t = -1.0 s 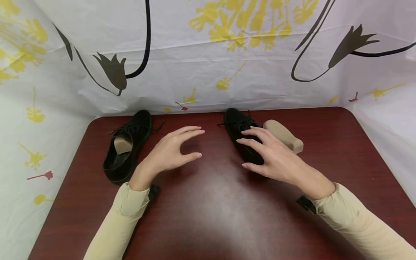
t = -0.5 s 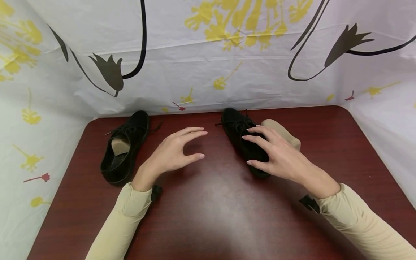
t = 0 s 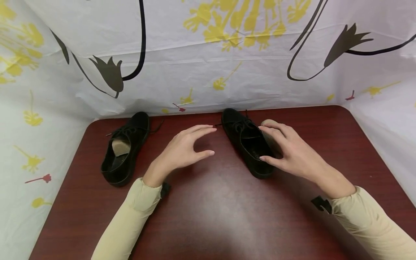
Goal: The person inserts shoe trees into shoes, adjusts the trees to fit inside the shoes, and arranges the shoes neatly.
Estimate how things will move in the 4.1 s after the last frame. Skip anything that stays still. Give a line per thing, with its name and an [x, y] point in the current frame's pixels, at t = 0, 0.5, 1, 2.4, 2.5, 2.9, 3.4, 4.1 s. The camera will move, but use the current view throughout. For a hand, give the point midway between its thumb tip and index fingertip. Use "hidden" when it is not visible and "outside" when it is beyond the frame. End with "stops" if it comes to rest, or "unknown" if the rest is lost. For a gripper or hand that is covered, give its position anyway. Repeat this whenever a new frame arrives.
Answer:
beige shoe tree: [271, 126] [271, 126] [271, 126] [271, 126] [271, 126] [271, 126] [271, 126] [284, 135]
left hand: [219, 141] [227, 141] [233, 139] [247, 134] stops
right hand: [264, 144] [274, 143] [283, 143] [290, 145] stops

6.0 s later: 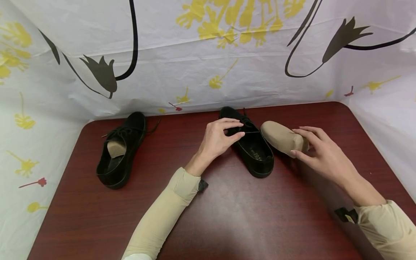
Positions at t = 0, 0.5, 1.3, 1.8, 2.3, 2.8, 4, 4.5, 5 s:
beige shoe tree: [284, 139] [286, 139] [288, 141] [288, 143] [287, 147] [284, 151] [270, 151] [267, 150] [265, 149]
right hand: [297, 142] [300, 143] [303, 145] [304, 147] [304, 150] [301, 152] [284, 151] [281, 150] [278, 153]

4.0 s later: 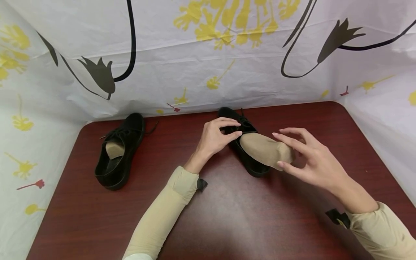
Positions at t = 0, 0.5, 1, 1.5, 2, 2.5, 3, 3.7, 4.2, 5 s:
beige shoe tree: [266, 150] [264, 149] [262, 148] [261, 148] [260, 146] [258, 146] [256, 145] stops
right hand: [281, 150] [278, 149] [275, 152] [274, 151] [270, 150] [270, 149] [267, 149] [264, 148] [263, 146] [264, 144]

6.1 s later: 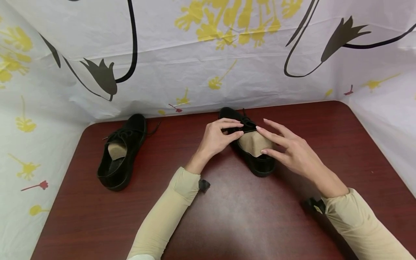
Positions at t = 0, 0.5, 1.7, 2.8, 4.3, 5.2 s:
right hand: [265, 142] [265, 140] [263, 138] [258, 134] [261, 130] [259, 130]

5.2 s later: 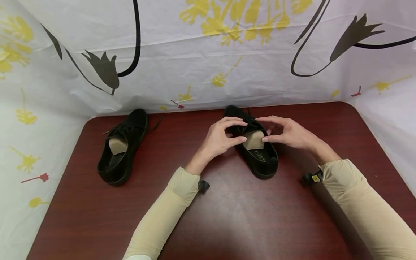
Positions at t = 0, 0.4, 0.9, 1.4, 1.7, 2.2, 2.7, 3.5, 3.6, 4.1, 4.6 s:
black lace-up shoe: [252, 142] [251, 142] [251, 142] [252, 142] [250, 143] [248, 143] [244, 142] [219, 143] [217, 143] [207, 143] [197, 145]
beige shoe tree: [254, 140] [253, 140] [253, 140] [253, 140] [252, 140] [251, 140] [245, 139] [219, 141] [218, 141] [207, 142] [197, 143]
left hand: [250, 132] [250, 132] [250, 131] [249, 131] [248, 129] [246, 130] [240, 127] [215, 128] [214, 128] [203, 128] [192, 128]
right hand: [263, 129] [261, 129] [260, 128] [260, 128] [260, 128] [259, 130] [254, 128] [229, 130] [228, 130] [217, 131] [206, 132]

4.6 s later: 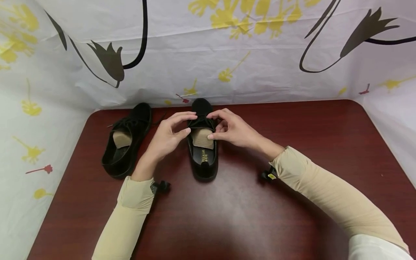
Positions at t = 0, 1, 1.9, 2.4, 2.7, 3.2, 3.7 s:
black lace-up shoe: [203, 140] [189, 141] [171, 142] [163, 142] [159, 141] [157, 141] [155, 143]
beige shoe tree: [203, 139] [188, 140] [170, 141] [162, 141] [159, 141] [155, 141] [153, 142]
left hand: [198, 124] [182, 126] [164, 126] [157, 126] [152, 125] [147, 122] [146, 119]
right hand: [211, 128] [195, 129] [177, 130] [170, 130] [166, 130] [163, 130] [161, 131]

